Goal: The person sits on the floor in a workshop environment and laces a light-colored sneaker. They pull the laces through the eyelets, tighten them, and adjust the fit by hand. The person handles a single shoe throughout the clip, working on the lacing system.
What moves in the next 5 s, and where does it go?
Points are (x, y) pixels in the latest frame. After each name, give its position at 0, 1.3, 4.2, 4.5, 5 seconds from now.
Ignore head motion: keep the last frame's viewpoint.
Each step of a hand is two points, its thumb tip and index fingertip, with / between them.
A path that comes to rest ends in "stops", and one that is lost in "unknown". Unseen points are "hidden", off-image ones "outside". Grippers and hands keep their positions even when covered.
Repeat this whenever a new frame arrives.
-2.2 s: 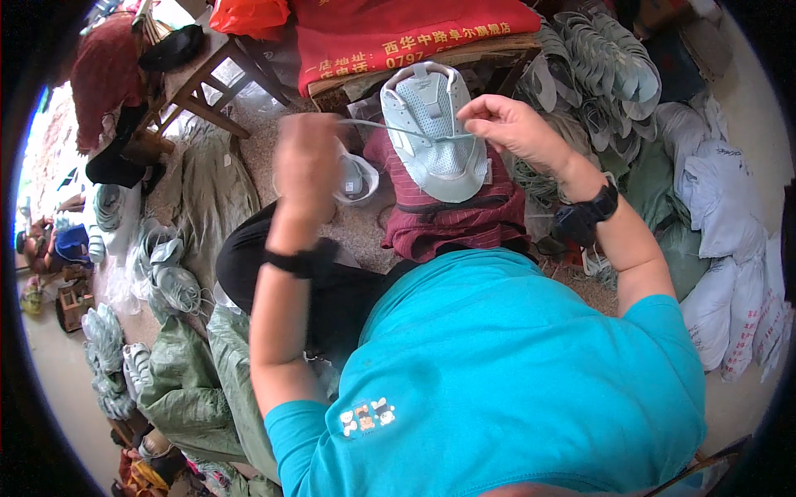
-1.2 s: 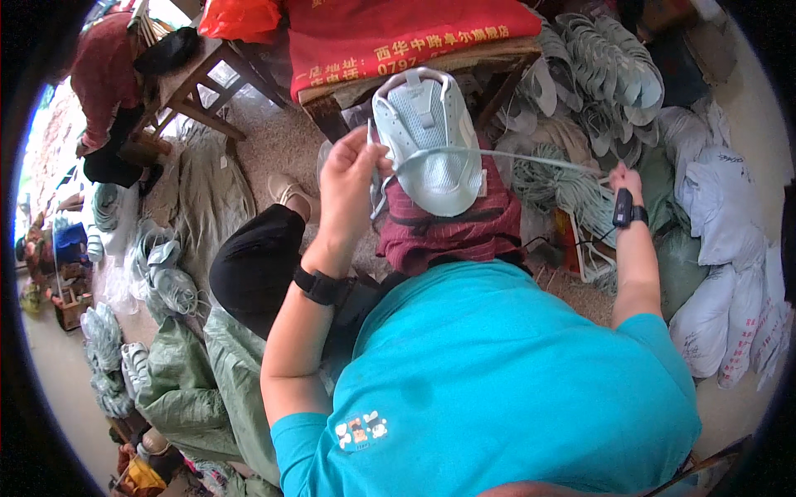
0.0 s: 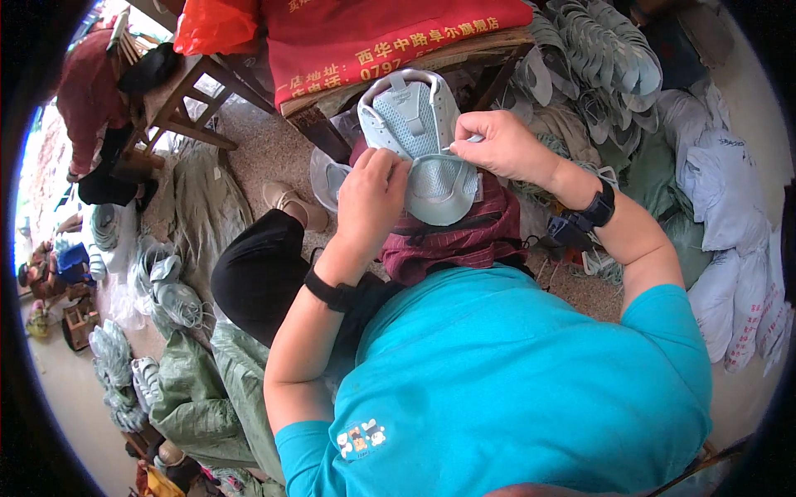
light blue shoelace: (433, 157) (402, 164) (404, 149) (408, 155) (346, 89)
left hand: (407, 171)/(396, 168) (386, 99)/(397, 115) (382, 164)/(380, 174) (339, 151)/(342, 177) (191, 43)/(205, 192)
right hand: (455, 147)/(464, 148) (444, 152)/(445, 139) (445, 143)/(440, 135) (461, 128)/(451, 118) (451, 218)/(435, 207)

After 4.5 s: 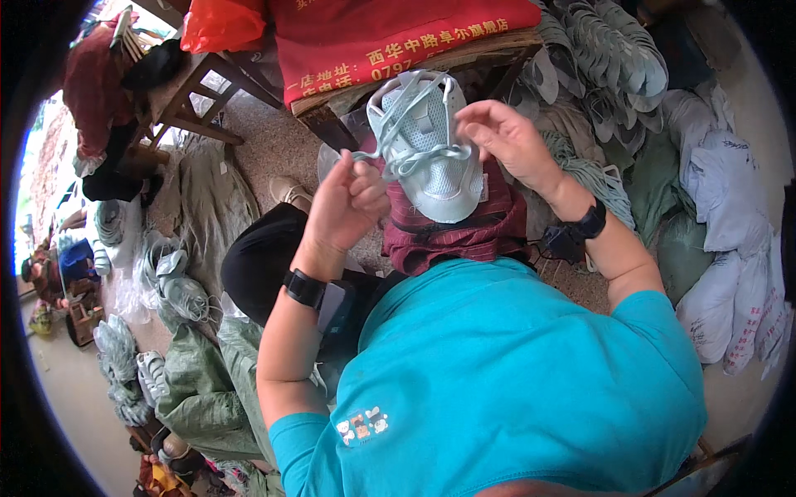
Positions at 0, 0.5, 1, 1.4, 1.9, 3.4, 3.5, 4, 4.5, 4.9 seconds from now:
light blue shoelace: (417, 155) (367, 107) (394, 136) (383, 124) (367, 139) (431, 142) (427, 144) (430, 143) stops
left hand: (349, 151)/(353, 177) (209, 58)/(230, 206) (269, 76)/(287, 143) (239, 83)/(261, 151) (225, 98)/(241, 175) (177, 227)/(174, 231) (168, 239)/(166, 242) (356, 144)/(362, 139) (394, 148)/(395, 147) (388, 147)/(399, 151)
right hand: (469, 130)/(460, 120) (459, 218)/(444, 207) (458, 159)/(453, 147) (453, 155)/(449, 144) (465, 149)/(465, 137) (620, 116)/(626, 125) (622, 135)/(620, 131) (485, 117)/(475, 121) (475, 133)/(470, 138) (464, 132)/(467, 138)

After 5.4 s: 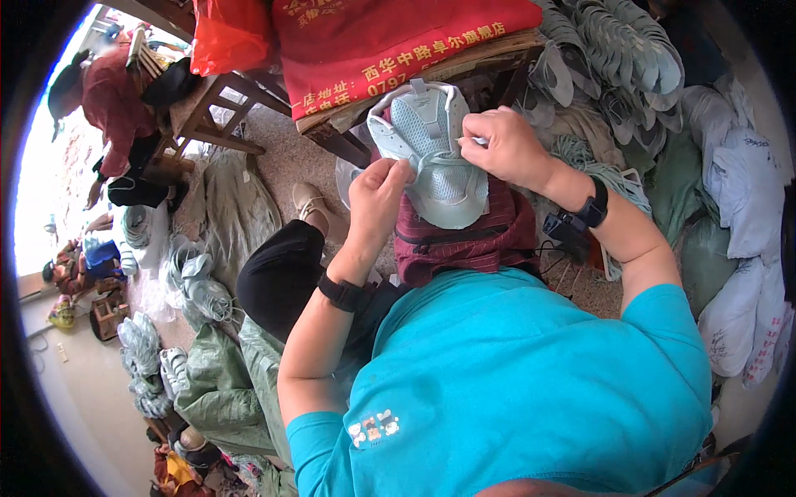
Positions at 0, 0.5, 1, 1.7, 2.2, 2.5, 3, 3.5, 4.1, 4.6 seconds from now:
light blue sneaker upper: (433, 155) (434, 158) (435, 153) (440, 177) (437, 156) (439, 158) (438, 159) (438, 158) (440, 159) (434, 162)
light blue shoelace: (435, 159) (438, 161) (435, 159) (374, 187) (422, 160) (433, 144) (428, 153) (432, 141) (426, 150) (414, 152)
left hand: (406, 163)/(412, 177) (408, 162)/(403, 149) (411, 156)/(403, 155) (366, 114)/(371, 124) (308, 125)/(313, 121) (243, 175)/(250, 168) (415, 173)/(405, 164) (395, 158)/(377, 155) (387, 158)/(385, 153) (368, 166)/(359, 149)
right hand: (465, 142)/(480, 143) (462, 139)/(453, 121) (462, 145)/(463, 131) (387, 174)/(394, 176) (496, 6)/(475, 6) (609, 11)/(605, 0) (448, 142)/(447, 127) (473, 86)/(464, 79) (448, 157)/(459, 150) (433, 139)/(429, 123)

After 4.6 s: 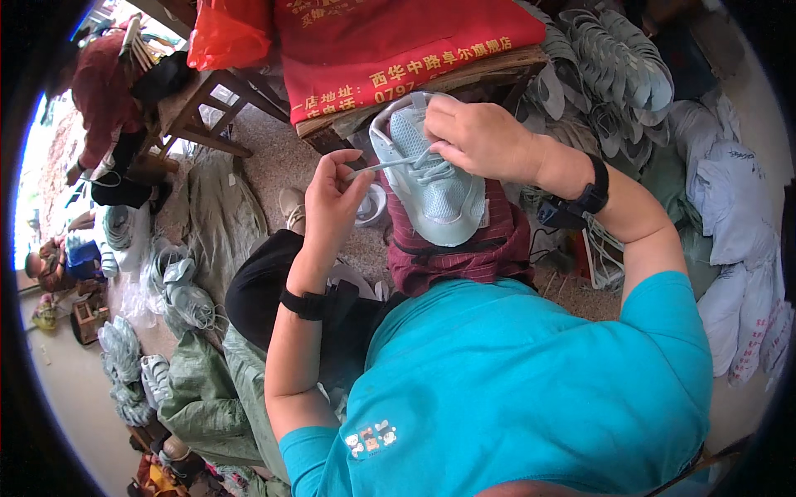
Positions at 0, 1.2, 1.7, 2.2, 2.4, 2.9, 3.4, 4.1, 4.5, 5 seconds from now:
light blue shoelace: (417, 162) (426, 161) (434, 158) (435, 163) (435, 163) (433, 165) (431, 164) (422, 165) (420, 169) (410, 174)
left hand: (369, 174)/(359, 156) (187, 248)/(186, 236) (184, 225)/(194, 208) (390, 166)/(398, 168) (394, 172)/(399, 178) (400, 171)/(397, 166) (389, 171)/(386, 156) (375, 92)/(390, 112) (375, 146)/(392, 153) (366, 172)/(386, 170)
right hand: (437, 149)/(435, 133) (517, 136)/(515, 136) (614, 125)/(610, 118) (465, 146)/(464, 152) (468, 150)/(472, 155) (467, 149)/(467, 143) (472, 147)/(466, 128) (447, 145)/(450, 139) (461, 146)/(461, 138) (432, 152)/(429, 129)

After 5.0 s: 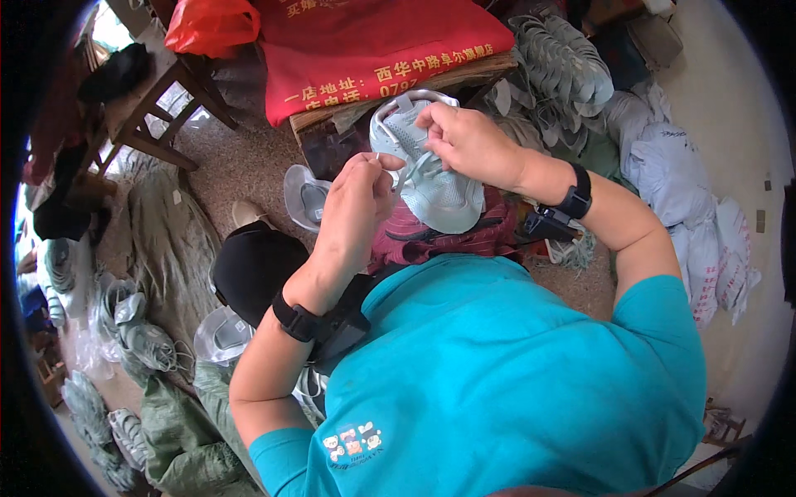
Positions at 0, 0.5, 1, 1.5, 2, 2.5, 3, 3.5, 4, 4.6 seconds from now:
light blue sneaker upper: (430, 168) (429, 170) (434, 172) (442, 168) (438, 170) (427, 167) (427, 167) (424, 170) (414, 170) (409, 172)
light blue shoelace: (417, 168) (410, 168) (423, 165) (416, 109) (415, 109) (438, 145) (422, 143) (443, 146) (430, 145) (427, 143)
left hand: (380, 165)/(398, 164) (364, 170)/(378, 159) (392, 184)/(390, 182) (420, 152)/(422, 145) (419, 157)/(418, 140) (400, 174)/(393, 168) (400, 237)/(395, 230) (409, 150)/(410, 131) (340, 174)/(341, 159) (232, 197)/(237, 175)
right hand: (431, 147)/(427, 125) (401, 120)/(390, 101) (400, 127)/(397, 122) (341, 46)/(332, 38) (452, 152)/(453, 136) (500, 84)/(501, 76) (596, 53)/(602, 50) (472, 132)/(466, 116) (455, 139)/(454, 127) (447, 130)/(458, 139)

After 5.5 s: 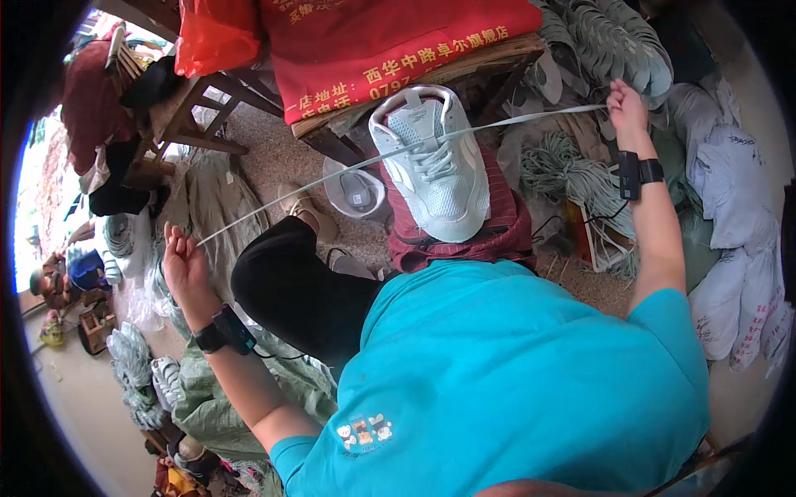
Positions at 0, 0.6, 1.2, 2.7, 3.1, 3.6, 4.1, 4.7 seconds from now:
light blue shoelace: (429, 143) (430, 151) (431, 156) (378, 175) (400, 151) (383, 162) (375, 156) (427, 140)
left hand: (174, 231)/(172, 220) (383, 152)/(382, 148) (388, 151)/(382, 134) (421, 131)/(435, 122) (332, 105)/(325, 136) (314, 108)/(327, 110) (293, 124)/(317, 119) (384, 153)/(388, 162)
right hand: (616, 82)/(611, 75) (462, 130)/(463, 130) (461, 129)/(449, 116) (409, 231)/(418, 226) (428, 65)/(401, 70) (409, 160)/(402, 158) (414, 175)/(400, 166) (512, 50)/(494, 42)

